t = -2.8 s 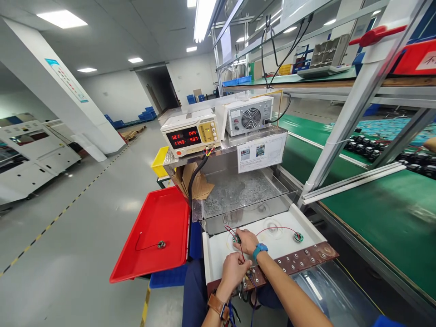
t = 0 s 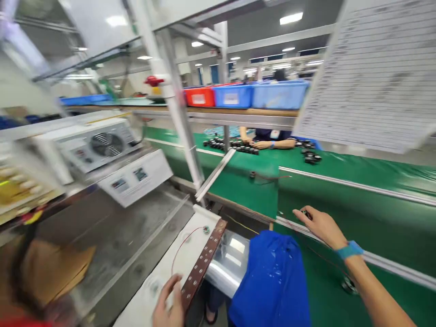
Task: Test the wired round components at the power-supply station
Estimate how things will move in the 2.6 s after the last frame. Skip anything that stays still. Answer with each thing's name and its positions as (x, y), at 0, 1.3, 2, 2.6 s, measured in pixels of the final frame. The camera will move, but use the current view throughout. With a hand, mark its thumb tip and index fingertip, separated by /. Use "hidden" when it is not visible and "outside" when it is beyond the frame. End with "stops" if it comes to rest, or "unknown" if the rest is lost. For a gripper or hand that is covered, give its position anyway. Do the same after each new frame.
round component with red-black wire: (305, 214) (130, 309) (140, 301) (139, 302)
left hand: (186, 283)/(186, 273) outside (163, 308)/(161, 324) (164, 308)/(161, 324)
right hand: (294, 214)/(300, 220) (161, 288)/(148, 289) (156, 295)/(147, 293) (157, 296)/(147, 294)

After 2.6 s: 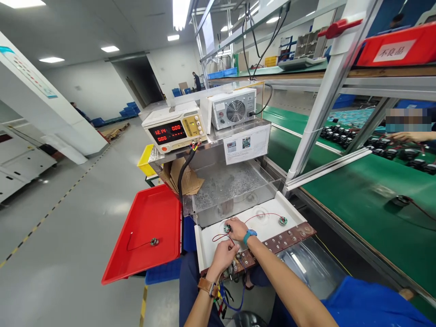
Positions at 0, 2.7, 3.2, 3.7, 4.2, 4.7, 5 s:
round component with red-black wire: (228, 228) (417, 189) stops
round component with red-black wire: hidden (422, 225) (393, 203) (369, 185) (245, 208) (225, 230) (226, 227)
right hand: (231, 232)/(225, 226) (412, 226)/(413, 226) (392, 190)/(396, 193) (356, 188)/(359, 179) (242, 213)/(239, 208) (231, 230)/(222, 231) (233, 226)/(224, 221)

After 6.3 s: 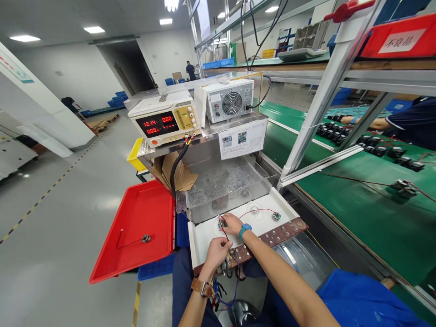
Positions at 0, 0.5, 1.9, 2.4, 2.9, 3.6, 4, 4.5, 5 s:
round component with red-black wire: hidden hidden hidden hidden outside (220, 226) (219, 228) (222, 225) (222, 224)

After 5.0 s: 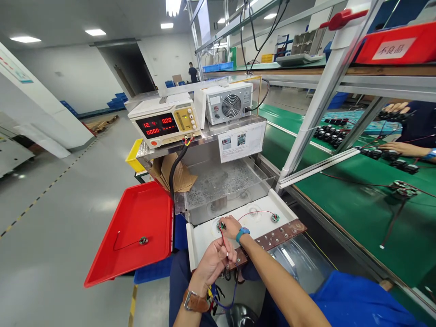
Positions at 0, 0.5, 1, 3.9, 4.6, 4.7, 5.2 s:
round component with red-black wire: hidden hidden hidden outside (215, 228) (215, 228) (219, 227)
left hand: (226, 246)/(227, 251) (234, 238)/(228, 248) (233, 240)/(228, 249) (258, 245)/(256, 240) (227, 273)/(235, 280) (226, 276)/(235, 283) (229, 272)/(239, 284)
right hand: (223, 229)/(219, 224) (223, 229)/(219, 224) (223, 229)/(220, 224) outside/(434, 286) (214, 217)/(221, 224) (214, 216)/(221, 225) (219, 231)/(218, 224)

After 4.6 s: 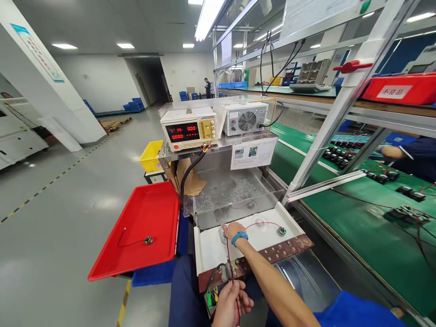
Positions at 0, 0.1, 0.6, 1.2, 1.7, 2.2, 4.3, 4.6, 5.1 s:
left hand: (238, 277)/(244, 286) (237, 279)/(244, 290) (241, 274)/(250, 289) (242, 246)/(240, 248) (240, 248)/(239, 255) (239, 249)/(238, 255) unknown
right hand: (222, 223)/(229, 231) (222, 221)/(228, 231) (226, 238)/(225, 230) stops

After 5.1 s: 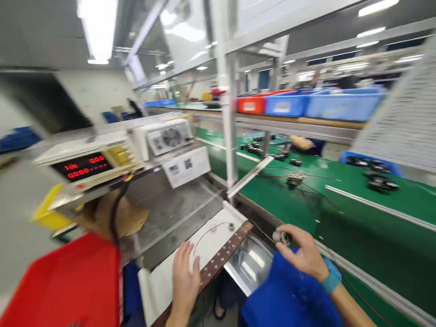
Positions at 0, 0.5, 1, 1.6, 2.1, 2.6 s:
round component with red-black wire: (283, 238) (182, 264) (176, 261) (176, 261) (180, 261) (180, 260)
left hand: (195, 258)/(192, 246) (135, 311)/(138, 320) outside (181, 270)/(186, 274) (189, 273)/(191, 273) (189, 273)/(193, 274)
right hand: (279, 245)/(276, 234) (183, 273)/(176, 258) (181, 265)/(175, 260) (181, 263)/(179, 260) stops

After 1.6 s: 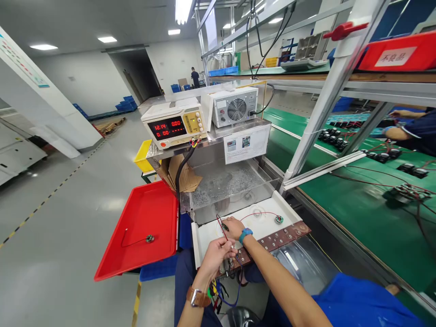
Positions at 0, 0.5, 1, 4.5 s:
right hand: (225, 229)/(223, 225) (225, 229)/(224, 225) (226, 230)/(224, 226) outside

